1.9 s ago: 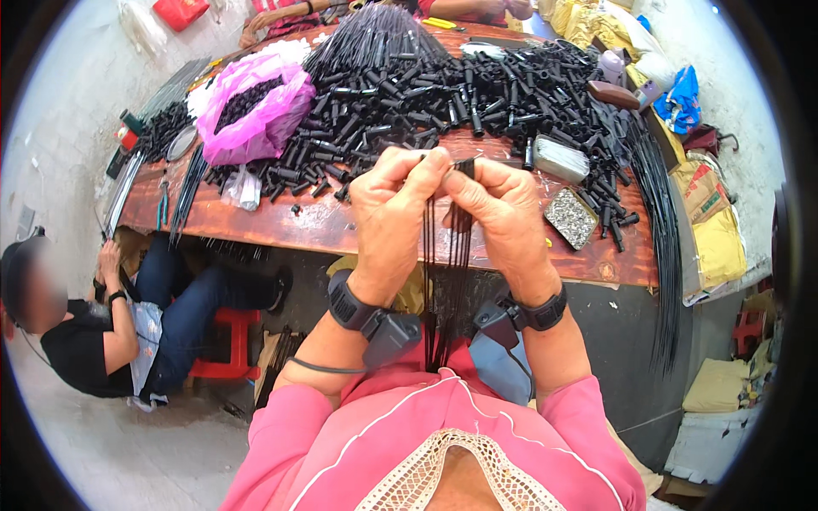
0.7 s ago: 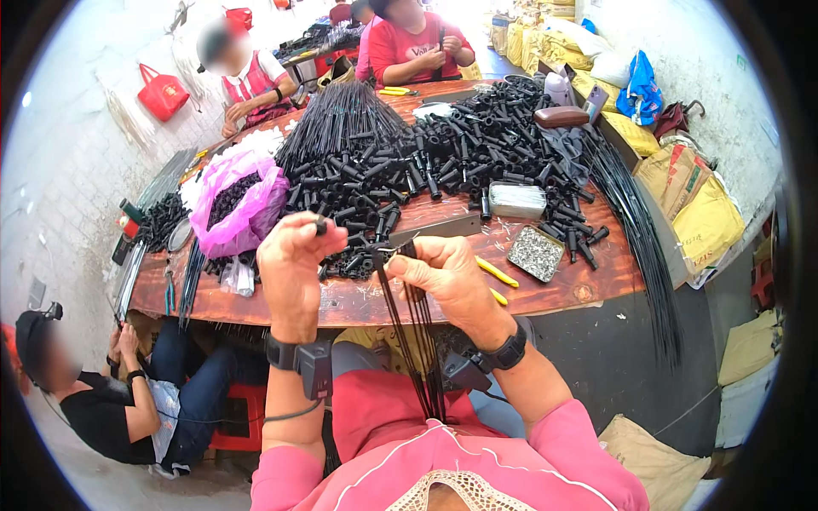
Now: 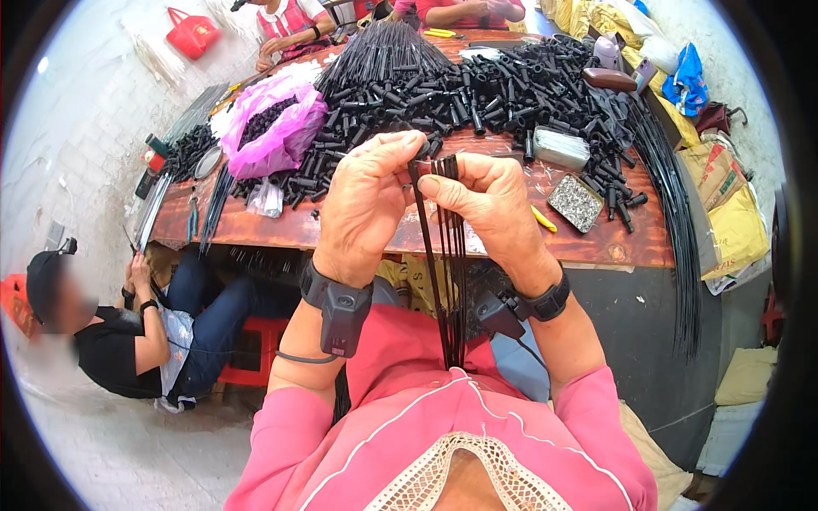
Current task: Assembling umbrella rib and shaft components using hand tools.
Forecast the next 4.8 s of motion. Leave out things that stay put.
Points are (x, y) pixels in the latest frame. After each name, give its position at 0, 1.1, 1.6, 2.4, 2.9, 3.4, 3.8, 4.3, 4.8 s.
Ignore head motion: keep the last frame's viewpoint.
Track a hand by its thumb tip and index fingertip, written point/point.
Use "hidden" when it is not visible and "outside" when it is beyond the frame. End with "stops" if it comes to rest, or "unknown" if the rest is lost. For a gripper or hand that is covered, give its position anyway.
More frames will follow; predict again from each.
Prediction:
bundle of black umbrella ribs strung on wire: (446, 262) (442, 259) (447, 256) (447, 257) (451, 271) (434, 260) (436, 258) (451, 254) (426, 239)
black plastic umbrella hub: (418, 164) (424, 158) (425, 158) (423, 164) (423, 192) (417, 161) (427, 157) (448, 163) (406, 130)
left hand: (407, 140)/(414, 135) (406, 153)/(422, 144) (412, 164)/(427, 147) (410, 167)/(432, 150) (409, 207)/(447, 183) (389, 172)/(393, 157) (412, 174)/(415, 172) (433, 178)/(432, 171) (395, 138)/(427, 129)
right hand: (424, 184)/(424, 191) (414, 187)/(421, 186) (415, 190)/(423, 188) (437, 178)/(434, 195) (434, 210)/(449, 223) (417, 190)/(424, 184) (430, 185)/(421, 181) (453, 187)/(441, 187) (433, 190)/(412, 203)

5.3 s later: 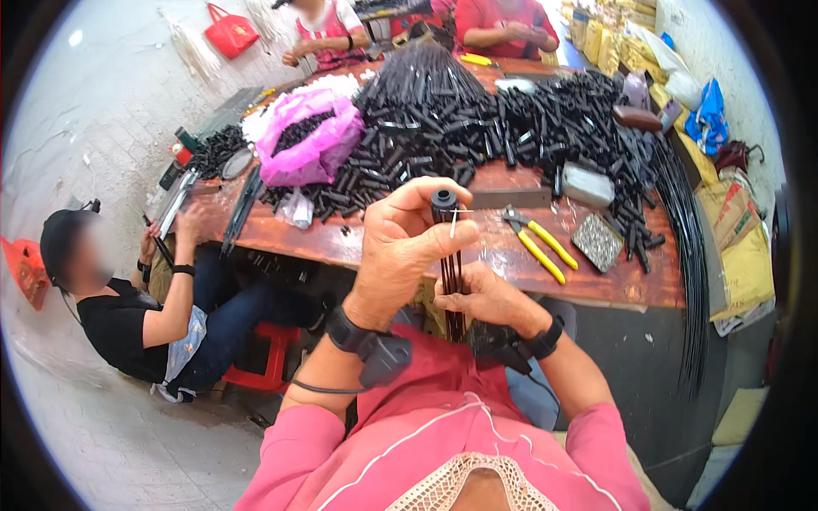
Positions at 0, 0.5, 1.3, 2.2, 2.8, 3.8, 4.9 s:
bundle of black umbrella ribs strung on wire: (452, 271) (464, 308) (442, 286) (427, 310) (433, 333) (433, 326) hidden
black plastic umbrella hub: (444, 202) (474, 253) (372, 225) (415, 258) (425, 292) (428, 280) (432, 288)
yellow-handled pliers: (537, 241) (537, 241) (533, 239) (467, 274) (488, 311) (480, 284) (495, 298)
left hand: (466, 229)/(463, 198) (458, 257)/(485, 281) (336, 219)/(410, 234) (396, 245)/(451, 242) (457, 316)/(455, 260) (388, 257)/(468, 255) (470, 316)/(475, 282)
right hand: (438, 299)/(439, 295) (468, 338)/(463, 322) (537, 254)/(559, 236) (499, 287)/(483, 243) (520, 369)/(491, 344) (498, 293)/(491, 250) (507, 328)/(503, 290)

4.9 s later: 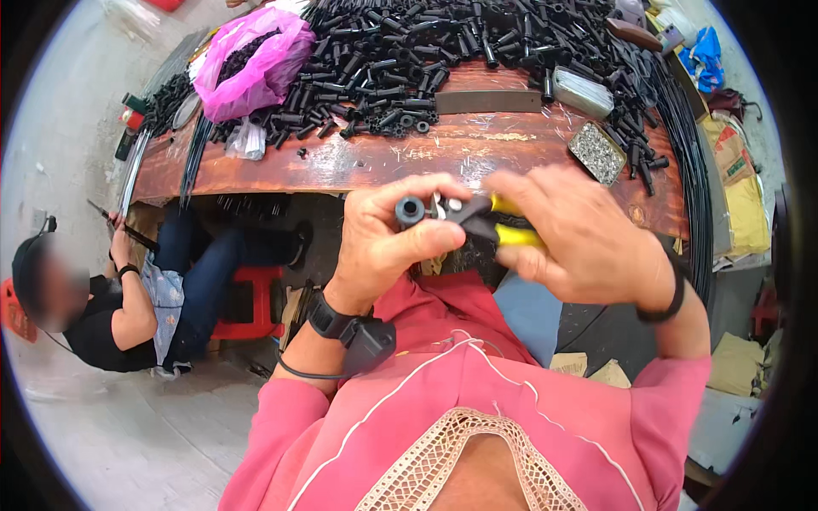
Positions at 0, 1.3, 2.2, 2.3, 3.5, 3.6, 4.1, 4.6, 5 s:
bundle of black umbrella ribs strung on wire: hidden (417, 250) (456, 223) (457, 224) (470, 241) (465, 242) (472, 245) (484, 244) (484, 245)
black plastic umbrella hub: (409, 211) (399, 180) (411, 175) (415, 173) (447, 175) (441, 180) (447, 178) (469, 177) (473, 180)
yellow-handled pliers: (492, 220) (471, 194) (596, 137) (594, 137) (579, 142) (557, 142) (510, 158) (559, 169) (569, 179)
left hand: (462, 245)/(464, 199) (343, 140)/(446, 157) (385, 174)/(430, 183) (395, 174)/(434, 180) (485, 193)/(484, 167) (482, 196)/(473, 159) (487, 198)/(469, 144) (443, 165)/(482, 137) (453, 168)/(493, 144)
right hand: (508, 257)/(500, 209) (505, 207)/(505, 156) (609, 160)/(611, 147) (608, 157)/(609, 145) (522, 186)/(524, 163) (501, 193)/(502, 174) (499, 197)/(494, 181) (500, 182)/(507, 155) (500, 180)/(506, 168)

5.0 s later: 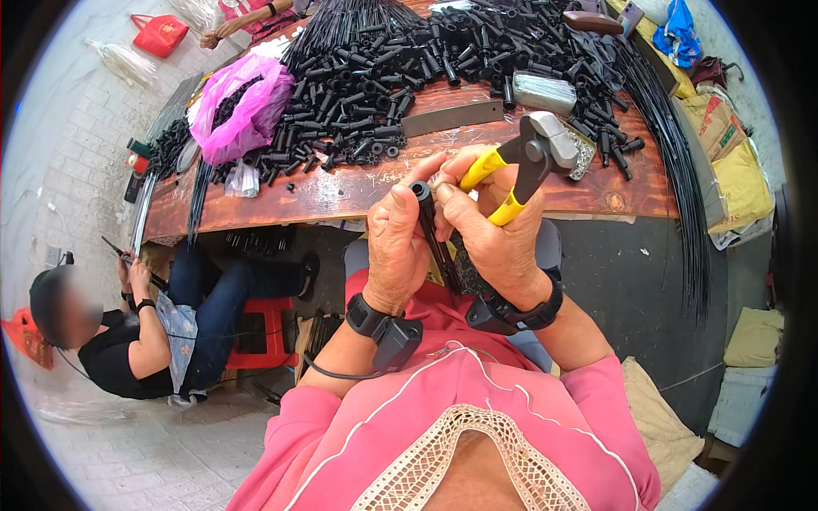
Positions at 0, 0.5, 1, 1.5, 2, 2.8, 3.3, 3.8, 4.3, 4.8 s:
bundle of black umbrella ribs strung on wire: (438, 249) (436, 272) (398, 270) (394, 273) (397, 277) (379, 281) (375, 278) (381, 264) (173, 258) hidden
black plastic umbrella hub: (421, 192) (422, 205) (368, 211) (371, 216) (380, 215) (361, 228) (350, 216) (353, 210) (92, 257) hidden
yellow-handled pliers: (510, 175) (501, 221) (468, 220) (432, 216) (432, 223) (421, 219) (420, 208) (405, 200) (533, 182) (517, 178)
left hand: (394, 183)/(440, 157) (397, 188)/(446, 156) (335, 187)/(406, 171) (343, 187)/(405, 182) (351, 192)/(411, 190) (334, 197)/(397, 203) (321, 189)/(385, 190) (321, 183)/(389, 182) (81, 259)/(97, 249) (297, 292)/(302, 299)
right hand: (445, 188)/(446, 176) (446, 212)/(447, 198) (476, 231)/(487, 212) (474, 222)/(459, 180) (481, 215)/(473, 172) (473, 214)/(475, 201) (475, 201)/(471, 188) (460, 192)/(459, 180) (524, 202)/(549, 181) (663, 189)/(684, 185)

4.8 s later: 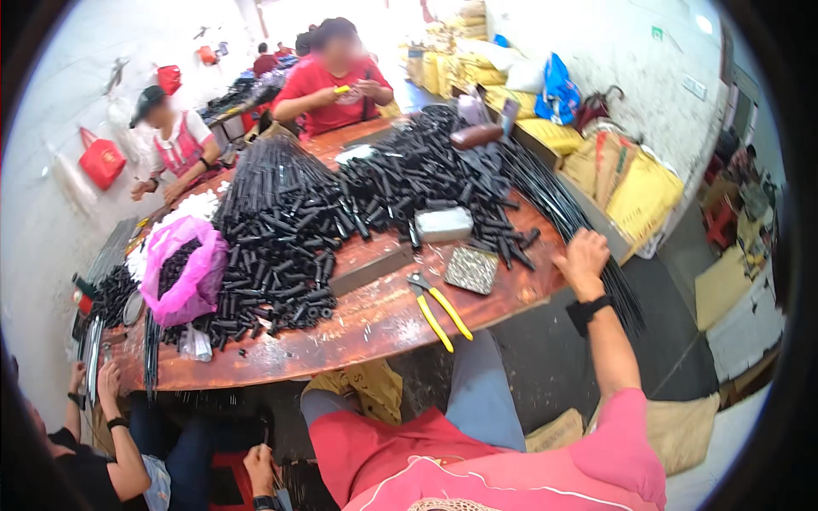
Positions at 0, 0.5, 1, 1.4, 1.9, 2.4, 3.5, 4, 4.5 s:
left hand: (263, 446)/(270, 451) (316, 477)/(320, 481) (269, 444)/(269, 442) (289, 419)/(285, 411) (347, 439)/(350, 433) (356, 434)/(360, 431) (324, 424)/(324, 419) (310, 420)/(309, 415) (313, 399)/(316, 393)
right hand: (563, 253)/(580, 239) (574, 234)/(578, 230) (579, 232)/(581, 227) (555, 213)/(573, 221) (583, 208)/(588, 201) (572, 201)/(572, 177) (244, 102)/(243, 98) (125, 23)/(128, 33) (588, 37)/(584, 54)

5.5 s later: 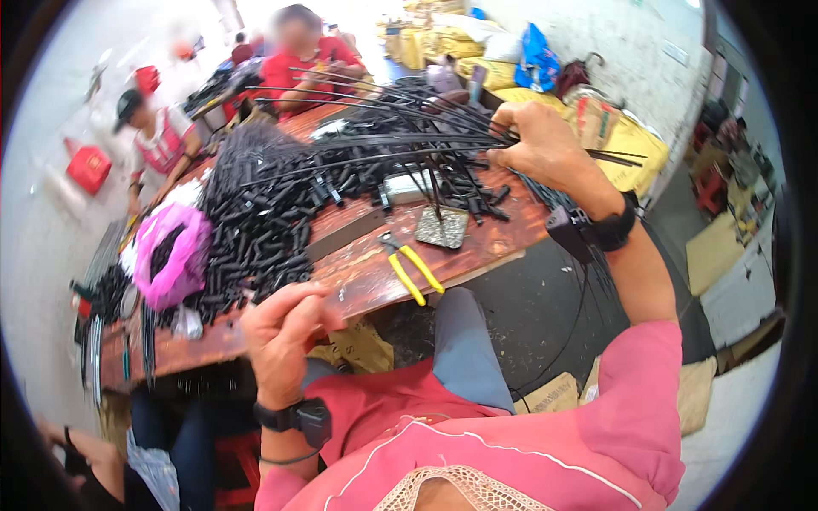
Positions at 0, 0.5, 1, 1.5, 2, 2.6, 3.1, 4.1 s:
bunch of loose black umbrella ribs: (447, 133) (335, 275) (249, 347) (245, 346) (268, 323) (251, 292) (269, 288) (273, 281)
left hand: (313, 299)/(326, 292) (312, 232)/(332, 209) (171, 284)/(196, 289) (178, 295)/(207, 296) (230, 273)/(258, 261) (261, 283)/(275, 251) (258, 275)/(268, 247) (265, 260)/(278, 246)
right hand: (490, 149)/(499, 134) (370, 291)/(367, 261) (629, 325)/(625, 320) (638, 275)/(631, 267) (636, 271)/(644, 263) (328, 371)/(327, 378) (316, 318)/(311, 326) (322, 299)/(330, 304)

